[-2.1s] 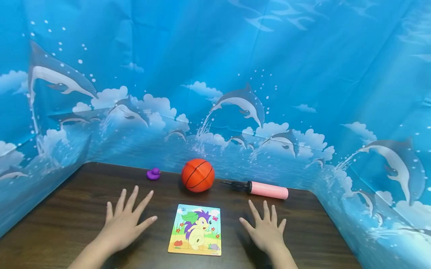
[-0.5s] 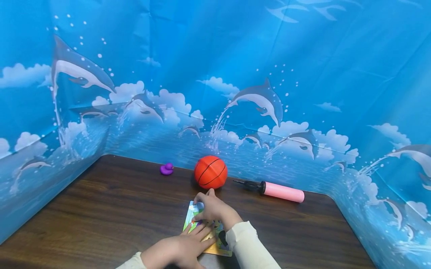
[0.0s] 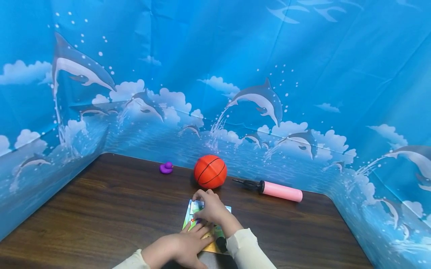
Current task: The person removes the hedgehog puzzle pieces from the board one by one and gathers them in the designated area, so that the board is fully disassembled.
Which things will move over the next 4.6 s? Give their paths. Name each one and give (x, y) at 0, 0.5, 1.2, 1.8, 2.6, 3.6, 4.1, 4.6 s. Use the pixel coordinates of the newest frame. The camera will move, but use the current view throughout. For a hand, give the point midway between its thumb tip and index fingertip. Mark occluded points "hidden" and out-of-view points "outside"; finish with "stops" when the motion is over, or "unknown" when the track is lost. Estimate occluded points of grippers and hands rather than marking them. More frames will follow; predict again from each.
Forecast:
puzzle corner piece with sky and green leaf: (197, 207) (218, 203) (262, 217) stops
puzzle piece with green leaf and purple spikes: (211, 213) (211, 213) (211, 213) (210, 209) (209, 208) (287, 221) stops
right hand: (189, 210) (218, 198) (255, 206) (200, 215) (200, 211) (282, 215) unknown

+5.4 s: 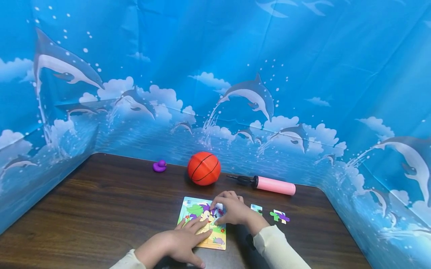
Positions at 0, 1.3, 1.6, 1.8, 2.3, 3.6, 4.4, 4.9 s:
puzzle corner piece with pink butterfly: (218, 212) hidden (304, 221) (304, 221) hidden (302, 222) stops
puzzle piece with red flower and purple spikes: hidden hidden hidden hidden hidden (188, 218) (199, 213) (250, 227)
left hand: (207, 250) (205, 250) (205, 250) (205, 250) (202, 228) (184, 217) stops

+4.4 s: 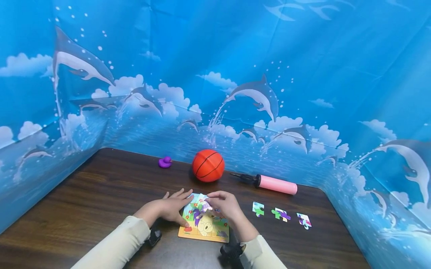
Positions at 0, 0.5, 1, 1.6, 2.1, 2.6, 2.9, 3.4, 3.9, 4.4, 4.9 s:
puzzle piece with red flower and purple spikes: (204, 207) (253, 223) (257, 225) stops
puzzle piece with cream hedgehog body: (205, 220) (205, 220) (205, 220) (205, 220) (205, 220) (207, 217) (207, 217) (207, 214) (210, 212) (248, 218) (284, 232)
right hand: (203, 199) (250, 216) (256, 218) (216, 217) (200, 212) (201, 216) (201, 214) (202, 213) (206, 205) (247, 211) (284, 227)

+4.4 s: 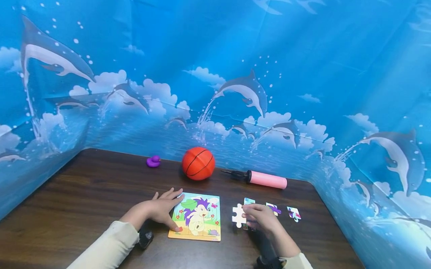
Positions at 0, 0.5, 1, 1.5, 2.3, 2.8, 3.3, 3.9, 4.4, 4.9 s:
puzzle piece with cream hedgehog body: (239, 215) (275, 227) stops
puzzle piece with hedgehog paw and red flower: (212, 217) (212, 217) (212, 217) (212, 217) (212, 217) (212, 215) (212, 211) (268, 213) (300, 232) (298, 233)
right hand: (238, 209) (275, 222) (274, 218) (234, 216) (201, 220) (202, 217) (206, 207) (264, 211) (298, 228) (285, 215)

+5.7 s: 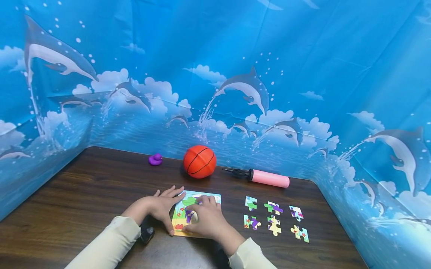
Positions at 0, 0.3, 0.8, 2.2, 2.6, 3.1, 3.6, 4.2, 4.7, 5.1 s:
puzzle corner piece with red apple: (180, 226) (180, 225) (181, 222) (251, 238) (250, 241) stops
right hand: (179, 221) (178, 223) (178, 221) (248, 229) (247, 231) (222, 223) (187, 226) (187, 226) (188, 222) (199, 214)

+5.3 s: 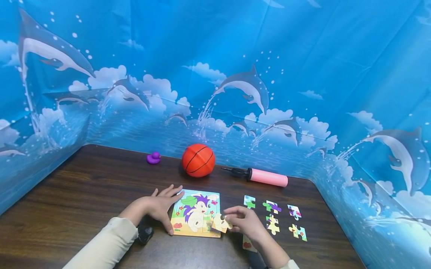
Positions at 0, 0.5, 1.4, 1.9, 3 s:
yellow puzzle piece with hedgehog feet: (221, 223) (272, 243) (275, 244) stops
puzzle corner piece with grey rock: (212, 229) (212, 229) (212, 229) (212, 227) (224, 220)
right hand: (219, 215) (271, 236) (240, 223) (200, 224) (222, 209)

